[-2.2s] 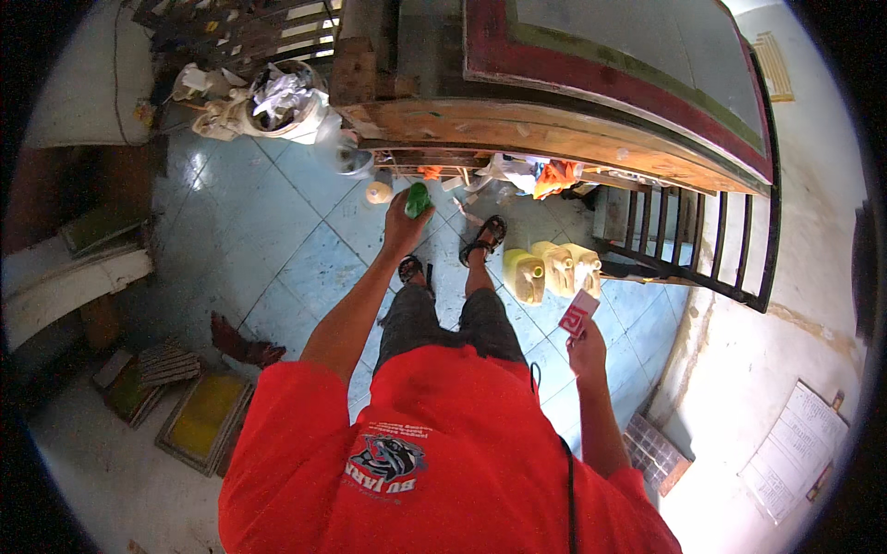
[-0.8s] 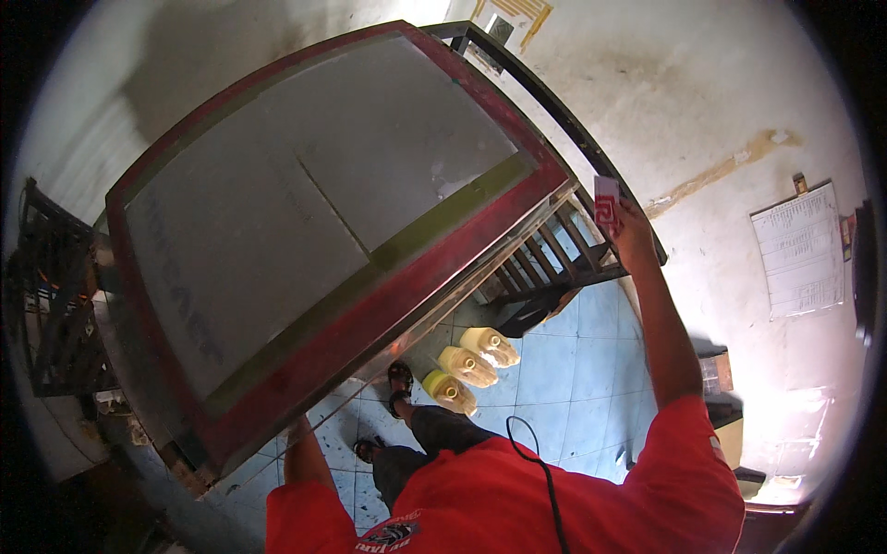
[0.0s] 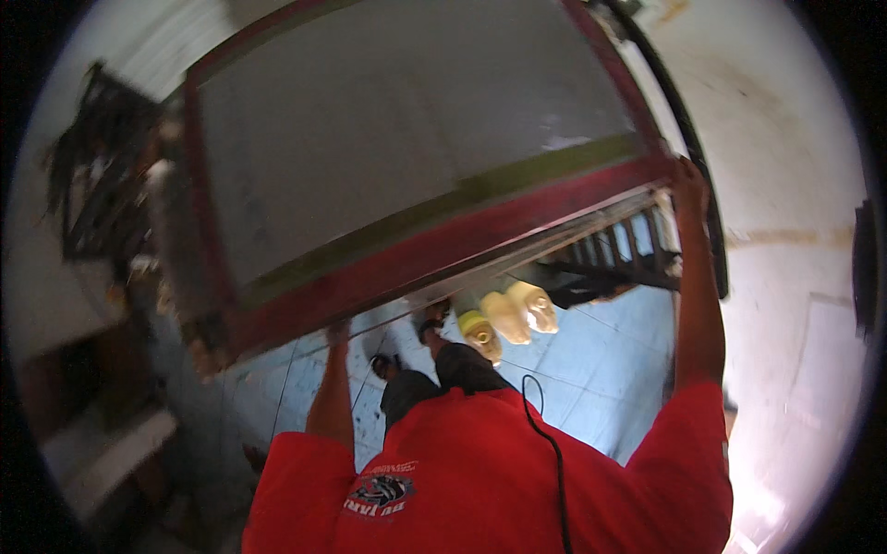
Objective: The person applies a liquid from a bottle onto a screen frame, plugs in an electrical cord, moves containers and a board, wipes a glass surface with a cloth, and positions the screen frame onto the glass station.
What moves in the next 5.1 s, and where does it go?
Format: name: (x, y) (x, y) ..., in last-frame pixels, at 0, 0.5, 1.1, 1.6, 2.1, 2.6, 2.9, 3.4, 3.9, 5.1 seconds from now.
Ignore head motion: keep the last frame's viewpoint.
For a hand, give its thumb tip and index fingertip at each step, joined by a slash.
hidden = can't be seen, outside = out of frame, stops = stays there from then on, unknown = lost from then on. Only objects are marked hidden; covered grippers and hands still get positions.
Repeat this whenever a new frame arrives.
red-edged screen printing frame: (409, 132) (406, 101) (413, 111) (340, 125) (181, 414) (270, 544) (290, 537) (310, 486) (305, 473) (313, 492)
orange cloth: (450, 265) (450, 265) (450, 265) (450, 265) (450, 265) (450, 265) (450, 265) (450, 265) (450, 265) (440, 228)
left hand: (351, 320)/(337, 309) (231, 368)/(221, 353) (192, 228)/(202, 242) (108, 356)/(124, 325) outside outside outside (299, 541)/(302, 548) (301, 521)/(301, 529) (305, 541)/(308, 548)
right hand: (674, 157)/(673, 152) (658, 108)/(654, 104) (626, 77)/(630, 89) (706, 87)/(664, 74) (298, 549)/(295, 497) (319, 480)/(323, 464) (426, 342)/(426, 337) (435, 192)/(440, 185) (429, 175)/(435, 168) (456, 210)/(458, 202)

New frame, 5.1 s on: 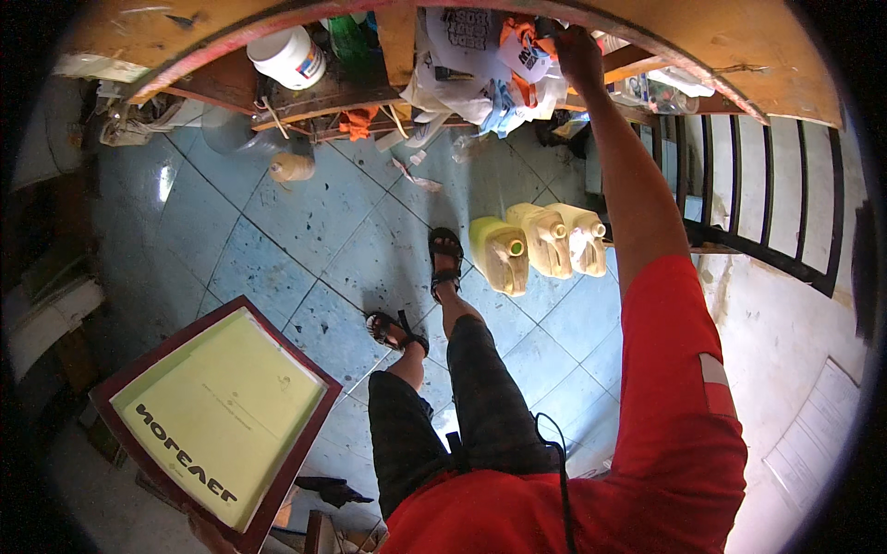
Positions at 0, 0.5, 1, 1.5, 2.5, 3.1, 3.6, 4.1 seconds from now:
red-edged screen printing frame: (219, 415) (227, 406) (232, 407) (224, 413) (215, 427) (210, 449) (177, 409) (174, 423)
light blue rag: (502, 111) (502, 111) (502, 111) (523, 92) hidden hidden hidden hidden
orange cloth: (525, 53) (535, 62) (540, 61) (547, 65) (513, 173) stops
left hand: (184, 502)/(192, 508) (189, 483)/(193, 492) (195, 485)/(199, 490) (192, 499)/(192, 498) (198, 498)/(205, 498) (202, 511)/(214, 506) (165, 471)/(179, 473) (173, 488)/(189, 490)
right hand: (555, 41)/(560, 35) (545, 7)/outside outside (582, 24)/(588, 14) unknown

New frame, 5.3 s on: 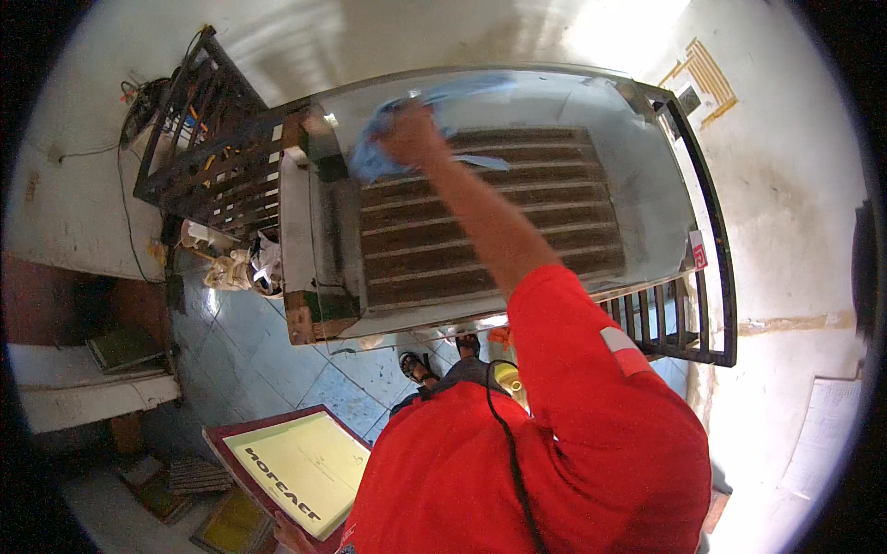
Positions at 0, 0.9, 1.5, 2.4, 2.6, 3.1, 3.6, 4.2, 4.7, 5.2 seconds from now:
red-edged screen printing frame: (298, 471) (300, 449) (293, 447) (296, 440) (297, 438) (295, 449) (289, 450) (299, 449) (297, 451) (278, 439)
light blue rag: (391, 136) (408, 261) (358, 263) (566, 264) (595, 197) (493, 263) (589, 189) (484, 121) (403, 253) (670, 262)
left hand: (276, 498)/(282, 509) (272, 491)/(277, 501) (266, 485)/(269, 495) unknown
right hand: (383, 137)/(394, 124) (409, 254)/(400, 226) (357, 258)/(372, 234) (565, 248)/(580, 228) (580, 173)/(594, 164) (516, 250)/(516, 229) (566, 216)/(569, 183) (458, 121)/(472, 101) (422, 279)/(412, 247) (674, 273)/(678, 261)

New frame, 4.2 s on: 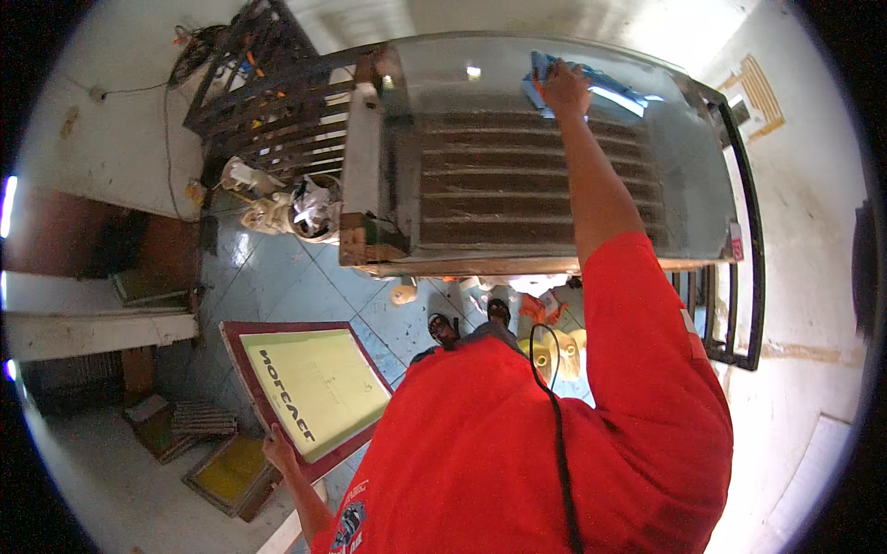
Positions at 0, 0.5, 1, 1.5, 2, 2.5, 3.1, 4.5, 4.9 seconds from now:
red-edged screen printing frame: (313, 388) (310, 390) (293, 375) (295, 366) (292, 384) (280, 366) (191, 343) (509, 229) (521, 207)
light blue rag: (561, 83) (470, 191) (719, 257) (580, 342) (539, 286) hidden hidden hidden hidden
left hand: (274, 423)/(274, 435) (273, 421)/(271, 432) (259, 409)/(256, 420) (249, 405)/(246, 413) (246, 412)/(242, 420) (254, 450)/(248, 452) (253, 517)/(237, 503) (384, 190)/(369, 162) (406, 177)/(392, 153)
right hand: (537, 77)/(551, 62) (484, 222)/(479, 187) (721, 269)/(725, 259) (585, 338)/(578, 333) (524, 317)/(520, 317) (463, 303)/(441, 297) (305, 151)/(298, 153) (629, 233)/(641, 221) (620, 202)/(634, 189)

